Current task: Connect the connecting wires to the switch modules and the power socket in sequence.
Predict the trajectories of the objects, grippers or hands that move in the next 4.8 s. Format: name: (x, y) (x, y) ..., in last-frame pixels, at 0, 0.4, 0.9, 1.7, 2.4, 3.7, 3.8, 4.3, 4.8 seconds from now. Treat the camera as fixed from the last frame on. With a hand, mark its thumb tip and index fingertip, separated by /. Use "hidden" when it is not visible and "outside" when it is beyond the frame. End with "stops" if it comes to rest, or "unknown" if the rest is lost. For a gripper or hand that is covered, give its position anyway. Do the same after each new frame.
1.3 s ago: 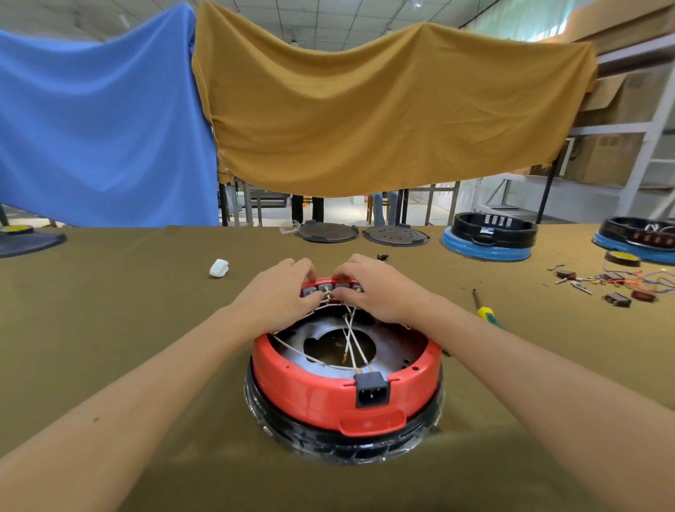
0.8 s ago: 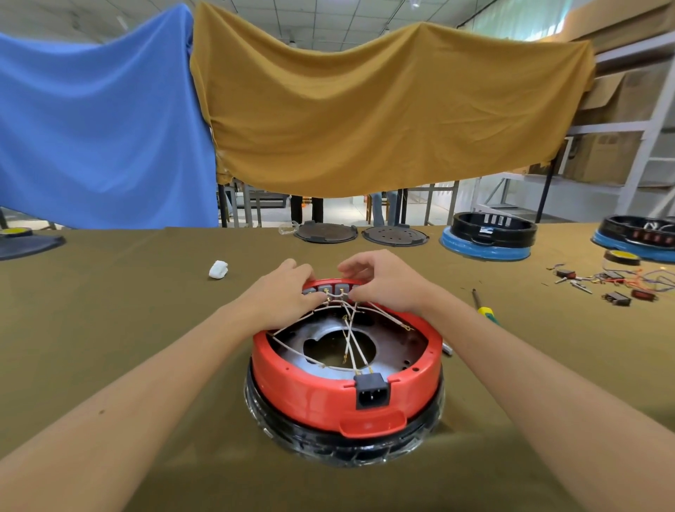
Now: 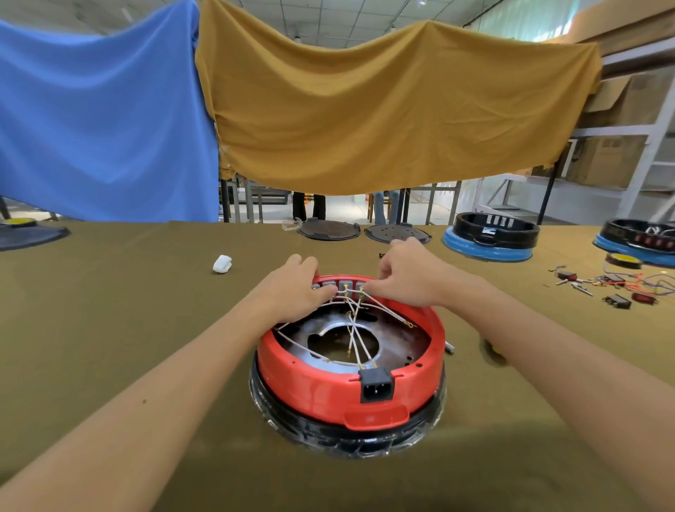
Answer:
red and black round cooker base with wiring: (349, 364) (348, 363) (348, 363) (349, 358) (323, 327) (320, 291) (321, 287) (330, 288) (331, 284)
left hand: (336, 285)/(316, 282) (338, 287)/(318, 283) (332, 284)/(321, 282) (271, 309)/(294, 296) (262, 286)/(250, 284) (275, 287)/(262, 258) (289, 299)/(277, 256) (299, 313)/(276, 263) (300, 308)/(269, 256)
right hand: (365, 278)/(394, 291) (368, 292)/(382, 304) (359, 282)/(366, 265) (390, 270)/(385, 269) (375, 304)/(387, 270) (380, 259)/(374, 242) (398, 270)/(395, 262) (400, 266)/(407, 259) (381, 257)/(372, 248)

